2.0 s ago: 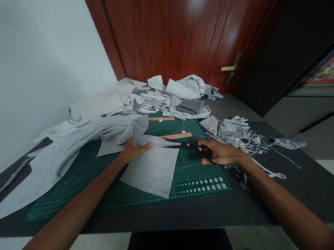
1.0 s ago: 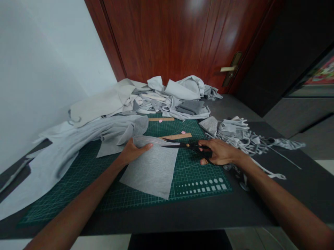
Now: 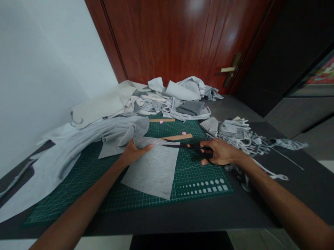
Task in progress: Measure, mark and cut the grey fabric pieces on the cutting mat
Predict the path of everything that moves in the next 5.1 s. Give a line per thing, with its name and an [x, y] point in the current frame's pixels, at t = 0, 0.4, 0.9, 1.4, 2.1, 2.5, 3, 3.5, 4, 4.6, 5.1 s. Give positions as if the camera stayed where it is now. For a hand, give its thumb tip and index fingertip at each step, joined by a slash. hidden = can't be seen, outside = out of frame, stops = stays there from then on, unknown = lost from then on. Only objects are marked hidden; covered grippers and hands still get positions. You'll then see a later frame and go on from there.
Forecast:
square grey fabric piece: [154, 168] [154, 168] [154, 167] [154, 168] [154, 168] [154, 168] [154, 169] [154, 169] [154, 169] [154, 169] [156, 175]

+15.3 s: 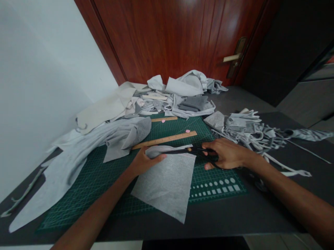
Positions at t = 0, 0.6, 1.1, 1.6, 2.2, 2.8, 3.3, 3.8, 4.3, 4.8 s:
square grey fabric piece: [166, 181] [166, 182] [167, 181] [167, 181] [167, 181] [168, 182] [168, 181] [167, 181] [166, 182] [172, 189]
left hand: [164, 156]/[160, 150] [165, 156]/[162, 152] [164, 155]/[161, 151] [164, 156]/[160, 152] [164, 156]/[158, 150] [164, 156]/[159, 153] [164, 156]/[159, 153] [164, 156]/[159, 153] [164, 156]/[161, 152] [170, 161]/[166, 155]

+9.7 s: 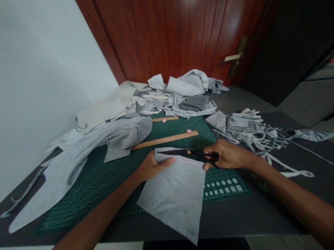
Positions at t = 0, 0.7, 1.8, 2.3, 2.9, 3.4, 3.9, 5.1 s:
black tailor scissors: [189, 152] [186, 157] [185, 158] [185, 158] [196, 135] [202, 123] [201, 125] [202, 128]
square grey fabric piece: [175, 192] [173, 201] [172, 204] [172, 204] [173, 188] [170, 170] [172, 175] [156, 175]
left hand: [175, 161]/[173, 151] [177, 165]/[179, 160] [177, 169]/[181, 167] [179, 169]/[181, 165] [171, 157]/[166, 164] [160, 143]/[159, 146] [165, 146]/[163, 150] [154, 145]/[149, 146]
right hand: [203, 168]/[212, 163] [203, 177]/[209, 167] [200, 178]/[207, 167] [200, 177]/[209, 167] [199, 154]/[210, 151] [201, 142]/[203, 145] [191, 153]/[198, 147] [208, 145]/[205, 147]

